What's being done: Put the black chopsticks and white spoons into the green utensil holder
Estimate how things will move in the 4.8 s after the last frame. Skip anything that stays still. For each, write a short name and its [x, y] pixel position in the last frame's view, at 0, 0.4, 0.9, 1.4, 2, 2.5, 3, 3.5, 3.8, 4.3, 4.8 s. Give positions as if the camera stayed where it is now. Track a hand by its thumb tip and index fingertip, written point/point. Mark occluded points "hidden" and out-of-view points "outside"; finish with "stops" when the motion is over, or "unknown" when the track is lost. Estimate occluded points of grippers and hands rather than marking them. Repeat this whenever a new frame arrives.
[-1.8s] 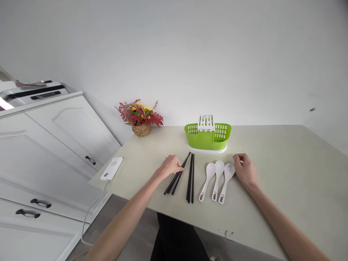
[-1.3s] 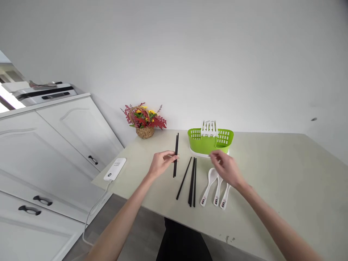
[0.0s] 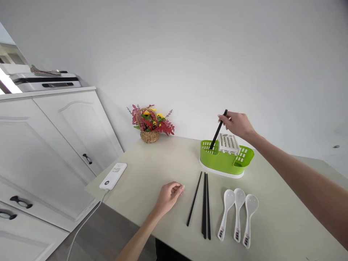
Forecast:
pair of black chopsticks: [219, 130] [215, 139] [219, 141] stops
pair of black chopsticks: [204, 205] [204, 205] [204, 205] [204, 205] [202, 198] [186, 184] [194, 187] [192, 192] [194, 193] [222, 138] [221, 139]
left hand: [185, 186]/[185, 194] [184, 185]/[185, 193] [184, 186]/[184, 193] [191, 191]/[188, 196] [206, 201]/[195, 198] [179, 196]/[181, 200] [194, 197]/[192, 198] [193, 199]/[193, 203] [194, 204]/[195, 206] [190, 211]/[194, 216] [190, 211]/[194, 216]
right hand: [220, 115]/[221, 123] [213, 126]/[215, 133] [214, 135]/[221, 133] [226, 140]/[229, 134] [260, 237]/[255, 228] [254, 245]/[246, 240] [220, 195]/[218, 180] [193, 172]/[196, 182] [196, 174]/[201, 186] [246, 109]/[244, 122] [225, 120]/[227, 126]

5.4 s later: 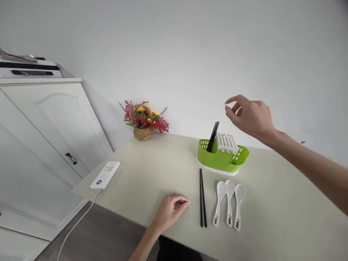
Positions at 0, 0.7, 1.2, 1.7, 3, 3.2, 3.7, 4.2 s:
pair of black chopsticks: [202, 197] [202, 197] [182, 175] [202, 173] [206, 173] [216, 125] [210, 139] [212, 137]
left hand: [188, 203]/[192, 207] [204, 193]/[197, 187] [181, 178]/[183, 180] [207, 178]/[206, 176] [201, 194]/[199, 193] [201, 195]/[198, 193] [201, 193]/[199, 197] [200, 190]/[200, 198]
right hand: [227, 110]/[226, 106] [281, 231]/[278, 214] [283, 227]/[275, 215] [217, 164]/[211, 157] [216, 146]/[219, 157] [229, 107]/[228, 116] [210, 125]/[211, 131] [222, 131]/[222, 134]

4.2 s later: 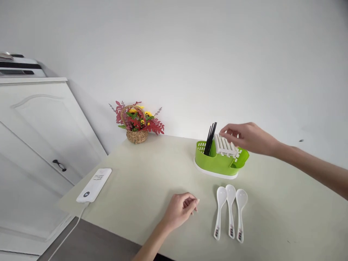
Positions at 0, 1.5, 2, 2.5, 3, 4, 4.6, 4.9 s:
white spoon: [240, 212] [256, 181] [213, 141] [210, 153] stops
white spoon: [231, 208] [231, 208] [231, 208] [231, 208] [231, 208] [233, 196] [205, 200] [222, 149]
left hand: [199, 200]/[199, 209] [198, 199]/[197, 207] [197, 200]/[196, 207] [197, 200]/[195, 208] [197, 200]/[196, 206] [195, 196]/[199, 204] [201, 208]/[198, 210] [193, 196]/[193, 194]
right hand: [221, 135]/[221, 138] [274, 164]/[273, 167] [227, 140]/[218, 139] [218, 158]/[208, 153] [244, 190]/[227, 183] [252, 197]/[241, 187] [212, 206]/[206, 192] [230, 151]/[224, 139]

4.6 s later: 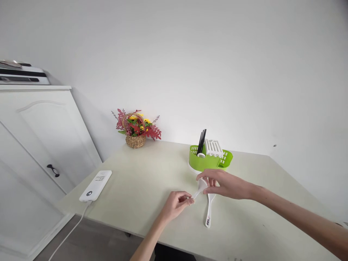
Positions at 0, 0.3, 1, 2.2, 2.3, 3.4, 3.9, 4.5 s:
white spoon: [198, 191] [209, 147] [194, 151] [235, 149] stops
white spoon: [209, 206] [209, 206] [209, 206] [210, 202] [209, 205] hidden [233, 143] [233, 143]
left hand: [195, 200]/[193, 203] [189, 190]/[189, 190] [189, 191]/[189, 197] stops
right hand: [203, 191]/[199, 183] [214, 148]/[211, 140] [195, 153]/[192, 151] [214, 188]/[211, 188] [211, 187]/[212, 191] [188, 152]/[190, 146] [208, 139]/[208, 138] [213, 150]/[214, 143]

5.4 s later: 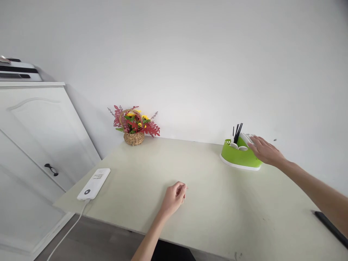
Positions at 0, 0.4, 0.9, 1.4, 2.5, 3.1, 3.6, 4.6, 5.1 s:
white spoon: [233, 139] [233, 139] [233, 139] [233, 139] [233, 139] [233, 139] [233, 139] [189, 148] [200, 147]
green utensil holder: [243, 154] [246, 151] [246, 151] [246, 151] [246, 151] [243, 152] [217, 159] [210, 163] [210, 163]
left hand: [187, 186]/[188, 192] [187, 186]/[188, 192] [188, 185]/[188, 191] [187, 184]/[187, 185] [187, 184]/[187, 184] [187, 185]/[187, 185] [185, 186]/[186, 186] [187, 146]/[187, 145] [196, 134]/[187, 132]
right hand: [249, 143]/[250, 138] [245, 181]/[246, 166] [237, 195]/[238, 183] [237, 194]/[237, 182] [250, 176]/[257, 165] [247, 171]/[252, 158] [223, 179]/[226, 164] [234, 201]/[232, 189] [235, 201]/[232, 189]

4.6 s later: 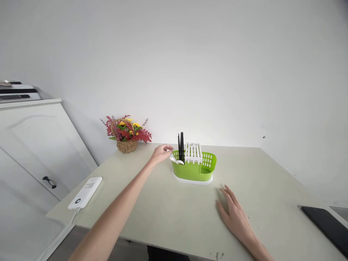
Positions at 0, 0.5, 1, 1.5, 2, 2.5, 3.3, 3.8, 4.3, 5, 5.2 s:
pair of black chopsticks: [181, 149] [181, 149] [184, 145] [137, 161] [122, 195] [126, 198] [123, 190] stops
pair of black chopsticks: [182, 149] [182, 149] [185, 145] [138, 161] [123, 196] [127, 199] [127, 188] stops
pair of black chopsticks: [182, 149] [182, 149] [184, 145] [138, 161] [122, 196] [126, 198] [132, 185] stops
white spoon: [172, 154] [178, 153] [178, 153] [178, 153] [178, 153] [178, 153] [180, 152] [182, 152] [182, 151] [180, 152] [180, 153]
left hand: [173, 151]/[173, 150] [181, 140]/[174, 138] [184, 130]/[182, 135] [138, 138]/[139, 139] [135, 170]/[135, 172] [138, 172]/[138, 171] [182, 159]/[183, 152] [184, 154]/[187, 148] [185, 155]/[186, 149] [185, 157]/[185, 150] [185, 156]/[187, 152]

